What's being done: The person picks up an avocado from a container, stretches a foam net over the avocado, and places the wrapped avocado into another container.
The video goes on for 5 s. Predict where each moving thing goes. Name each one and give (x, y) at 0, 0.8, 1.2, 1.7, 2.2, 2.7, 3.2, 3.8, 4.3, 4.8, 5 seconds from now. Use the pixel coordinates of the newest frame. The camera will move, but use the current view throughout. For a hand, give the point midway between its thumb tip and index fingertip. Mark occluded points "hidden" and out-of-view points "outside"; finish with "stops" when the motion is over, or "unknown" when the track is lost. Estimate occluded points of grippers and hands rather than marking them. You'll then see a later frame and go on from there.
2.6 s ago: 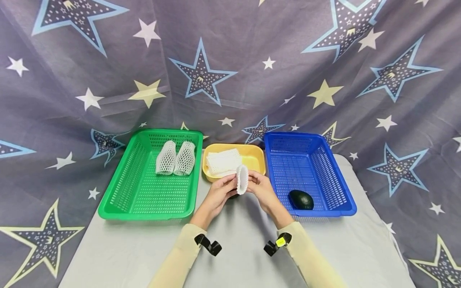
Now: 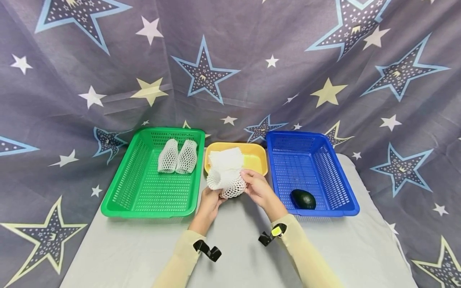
white foam net sleeve: (227, 182) (221, 188) (226, 186) (234, 185) (236, 185) (239, 185) (241, 184) (240, 186) (240, 188) (241, 191) (242, 192)
dark green avocado: (233, 189) (227, 192) (229, 192) (234, 190) (237, 191) (239, 191) (239, 191) (239, 193) (240, 194) stops
right hand: (234, 172) (228, 179) (231, 181) (238, 182) (242, 182) (245, 182) (245, 185) (245, 185) (246, 187) (247, 189) (247, 190)

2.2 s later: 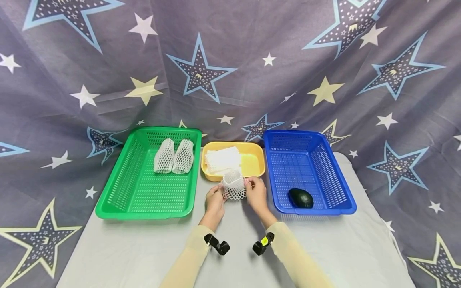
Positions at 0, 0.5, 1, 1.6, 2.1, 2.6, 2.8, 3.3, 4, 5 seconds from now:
white foam net sleeve: (233, 185) (236, 184) (238, 184) (238, 185) (237, 188) (238, 190) stops
left hand: (217, 184) (220, 183) (221, 184) (220, 185) (221, 189) stops
right hand: (239, 181) (242, 181) (242, 185) (243, 184) (243, 186) (244, 189) stops

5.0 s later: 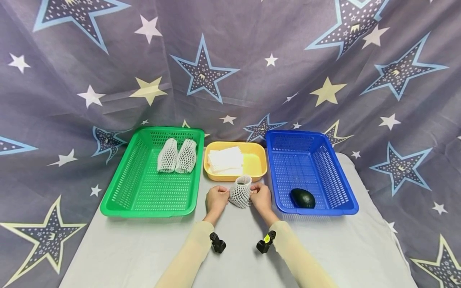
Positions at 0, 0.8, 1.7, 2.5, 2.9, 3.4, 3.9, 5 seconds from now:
white foam net sleeve: (240, 192) (237, 191) (234, 184) (233, 186) (232, 187) (233, 187) (235, 183) (229, 179)
dark green avocado: (240, 195) (237, 195) (234, 186) (233, 187) (232, 188) (233, 187) (235, 185) (229, 179)
left hand: (223, 191) (221, 190) (229, 191) (227, 194) (226, 196) (226, 196) (227, 185) (220, 178)
right hand: (247, 192) (241, 190) (236, 192) (236, 192) (234, 188) (233, 185) (236, 183) (233, 180)

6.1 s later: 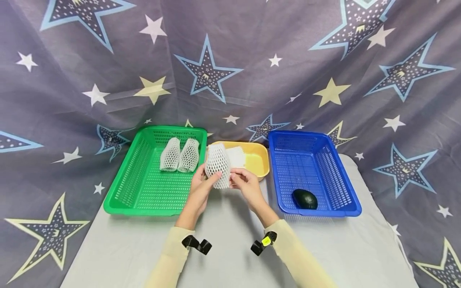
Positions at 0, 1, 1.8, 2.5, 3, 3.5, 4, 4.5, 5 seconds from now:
white foam net sleeve: (218, 166) (181, 155) (156, 140) (152, 144) (155, 149) (151, 148) (153, 150) (151, 153) (151, 154)
dark green avocado: (218, 166) (181, 155) (156, 142) (152, 146) (155, 150) (151, 149) (153, 152) (151, 154) (151, 155)
left hand: (211, 166) (175, 156) (151, 141) (149, 146) (150, 150) (144, 149) (149, 152) (142, 154) (141, 156)
right hand: (224, 173) (194, 178) (192, 182) stops

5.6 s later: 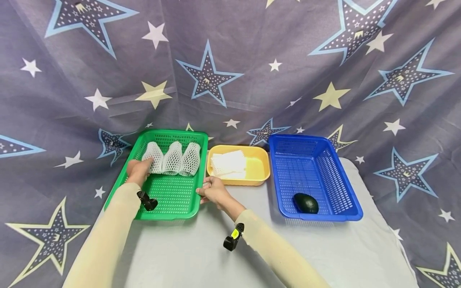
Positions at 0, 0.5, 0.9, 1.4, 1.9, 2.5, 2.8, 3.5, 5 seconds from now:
left hand: (146, 161) (145, 162) (144, 162) (148, 159) (181, 147) (235, 164) (261, 181) (271, 188) (270, 189)
right hand: (193, 186) (193, 186) (193, 186) (193, 186) (198, 183) (250, 154) (269, 153) (279, 178) (293, 203)

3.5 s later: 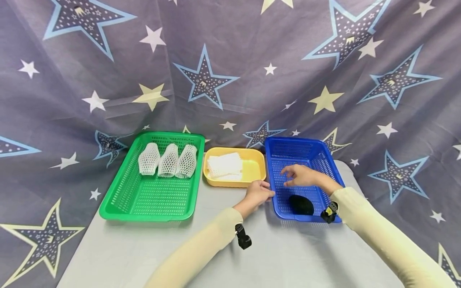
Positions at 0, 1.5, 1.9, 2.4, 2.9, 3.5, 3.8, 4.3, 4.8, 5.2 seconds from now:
dark green avocado: (301, 206) (300, 205) (300, 205) (300, 205) (301, 204) (302, 180) (297, 171) (285, 163) (274, 163) (264, 167)
left hand: (267, 190) (266, 191) (268, 191) (268, 191) (267, 190) (267, 190) (266, 190) (267, 190) (265, 190) (249, 178)
right hand: (275, 180) (289, 204) (288, 204) (290, 205) (291, 203) (290, 179) (285, 170) (275, 160) (266, 160) (258, 164)

